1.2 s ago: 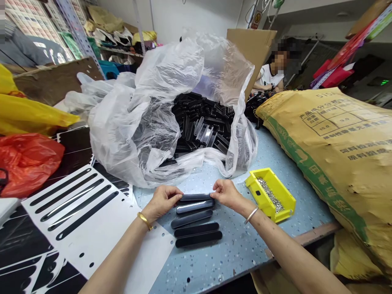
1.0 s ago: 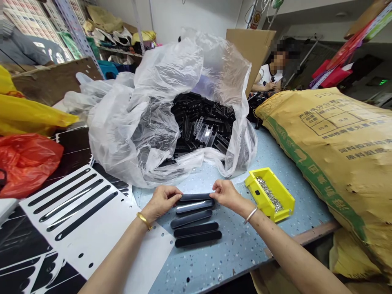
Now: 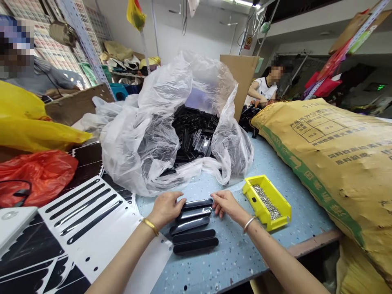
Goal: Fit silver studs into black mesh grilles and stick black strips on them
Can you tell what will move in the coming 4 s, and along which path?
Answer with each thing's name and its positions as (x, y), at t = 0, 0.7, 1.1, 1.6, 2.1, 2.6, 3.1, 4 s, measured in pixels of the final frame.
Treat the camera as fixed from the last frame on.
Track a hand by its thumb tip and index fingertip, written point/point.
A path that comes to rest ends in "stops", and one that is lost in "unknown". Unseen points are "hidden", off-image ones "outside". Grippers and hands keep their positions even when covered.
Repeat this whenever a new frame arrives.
left hand: (187, 200)/(187, 198) (179, 206)/(182, 200) (187, 255)/(180, 204) (178, 254)/(182, 205) (181, 245)/(183, 210) (183, 253)/(186, 207) (191, 250)/(183, 201) (180, 261)/(184, 215)
right hand: (211, 195)/(211, 202) (210, 199)/(205, 209) (213, 254)/(217, 215) (212, 243)/(216, 201) (216, 250)/(210, 202) (221, 229)/(218, 217) (207, 193)/(203, 190) (211, 251)/(206, 201)

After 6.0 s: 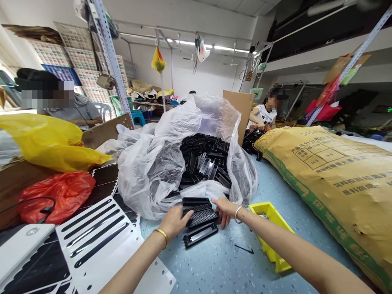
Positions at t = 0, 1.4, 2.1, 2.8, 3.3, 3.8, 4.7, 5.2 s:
bunch of black mesh grilles: (199, 214) (199, 215) (199, 218) (201, 229) (201, 226) (201, 225) (202, 235) (202, 247)
single black mesh grille: (201, 235) (202, 232) (201, 229) (203, 244) (202, 242) (202, 242) (203, 252) (204, 268)
left hand: (191, 210)/(185, 216) (187, 240)/(186, 236) (190, 239)/(188, 215) (190, 248)/(192, 224) (182, 217)/(190, 217) (186, 209)/(190, 212) (190, 219)/(194, 215) (189, 231)/(192, 225)

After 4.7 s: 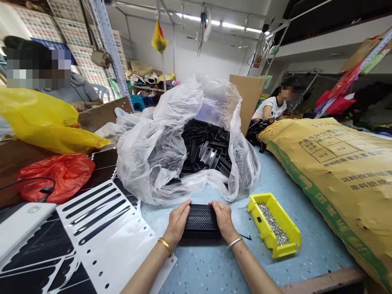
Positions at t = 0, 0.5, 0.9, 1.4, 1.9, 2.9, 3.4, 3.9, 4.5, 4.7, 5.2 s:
bunch of black mesh grilles: (201, 220) (201, 231) (203, 229) (198, 230) (200, 229) (200, 234) stops
single black mesh grille: (201, 235) (201, 249) (203, 248) (197, 248) (200, 247) (200, 252) stops
white backing sheet with black strips: (110, 237) (110, 237) (110, 237) (110, 237) (110, 237) (129, 262) (140, 280) outside outside outside outside
black adhesive strip: (105, 225) (105, 225) (105, 225) (105, 225) (105, 225) (105, 225) (105, 225) outside outside outside outside
left hand: (189, 205)/(193, 201) (188, 216)/(191, 211) (190, 215)/(193, 210) (184, 212)/(189, 211) (182, 210)/(188, 207) outside/(158, 281) unknown
right hand: (213, 199)/(208, 209) (211, 209)/(206, 218) (217, 256)/(216, 248) (221, 242)/(221, 239) (218, 203)/(211, 209) (201, 263)/(196, 264) outside outside outside outside outside

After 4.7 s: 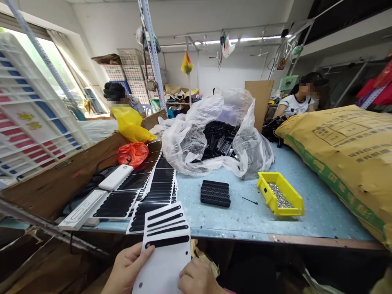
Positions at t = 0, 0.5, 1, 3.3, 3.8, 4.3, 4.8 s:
white backing sheet with black strips: (164, 253) (193, 229) (175, 199) (160, 190) stops
black adhesive strip: (167, 241) (194, 214) (172, 177) (214, 175) (206, 182) (206, 178) (212, 181)
left hand: (158, 246)/(161, 246) (187, 215)/(193, 215) (164, 184)/(164, 193) (184, 174)/(183, 180) (199, 177)/(198, 182) (199, 171)/(198, 177) (204, 180)/(202, 185)
right hand: (173, 282)/(183, 286) (202, 219)/(201, 217) (200, 200)/(201, 196) (227, 178)/(227, 179) (216, 193)/(212, 188) (217, 179)/(219, 182) (222, 182)/(225, 185)

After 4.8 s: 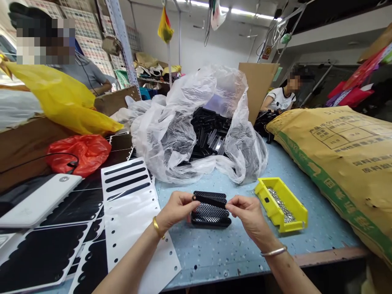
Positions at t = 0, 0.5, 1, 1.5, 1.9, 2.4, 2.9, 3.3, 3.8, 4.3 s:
black adhesive strip: (211, 201) (219, 217) (214, 222) (211, 221) (210, 222) (210, 225) stops
left hand: (200, 200)/(196, 207) (193, 224)/(196, 222) (196, 229)/(199, 223) (197, 228)/(199, 226) (197, 229)/(199, 227) (196, 231)/(199, 227) (193, 232)/(198, 228) (194, 224)/(197, 229) (197, 222)/(199, 228) (198, 222)/(200, 229)
right hand: (227, 204)/(229, 208) (236, 218)/(239, 222) (231, 220)/(234, 224) (227, 220)/(230, 223) (226, 220)/(229, 223) (226, 222)/(229, 226) (226, 223)/(229, 226) (225, 222)/(229, 226) (225, 222)/(228, 226) (227, 222)/(229, 220)

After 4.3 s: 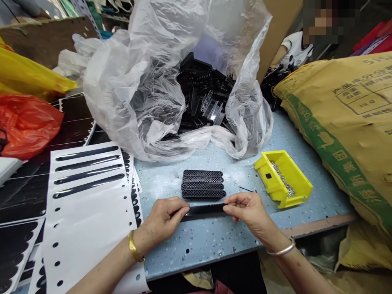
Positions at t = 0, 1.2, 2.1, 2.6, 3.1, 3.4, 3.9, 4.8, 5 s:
white backing sheet with black strips: (91, 225) (91, 225) (91, 225) (91, 225) (91, 225) (91, 225) (91, 225) (136, 254) (136, 270)
black adhesive strip: (205, 209) (206, 210) (205, 210) (206, 210) (208, 211) (204, 211) (202, 212) (201, 217) (201, 217)
left hand: (187, 207)/(190, 215) (188, 208)/(192, 214) (188, 207)/(191, 212) (188, 207)/(192, 212) (187, 211)/(196, 203) (215, 251)/(233, 225) (148, 229)/(161, 208) unknown
right hand: (222, 207)/(225, 203) (226, 206)/(229, 207) (225, 207)/(227, 208) (226, 206)/(233, 206) (226, 204)/(223, 212) (227, 206)/(223, 213) (223, 210)/(223, 221) (171, 262)/(173, 258) (179, 260)/(175, 259)

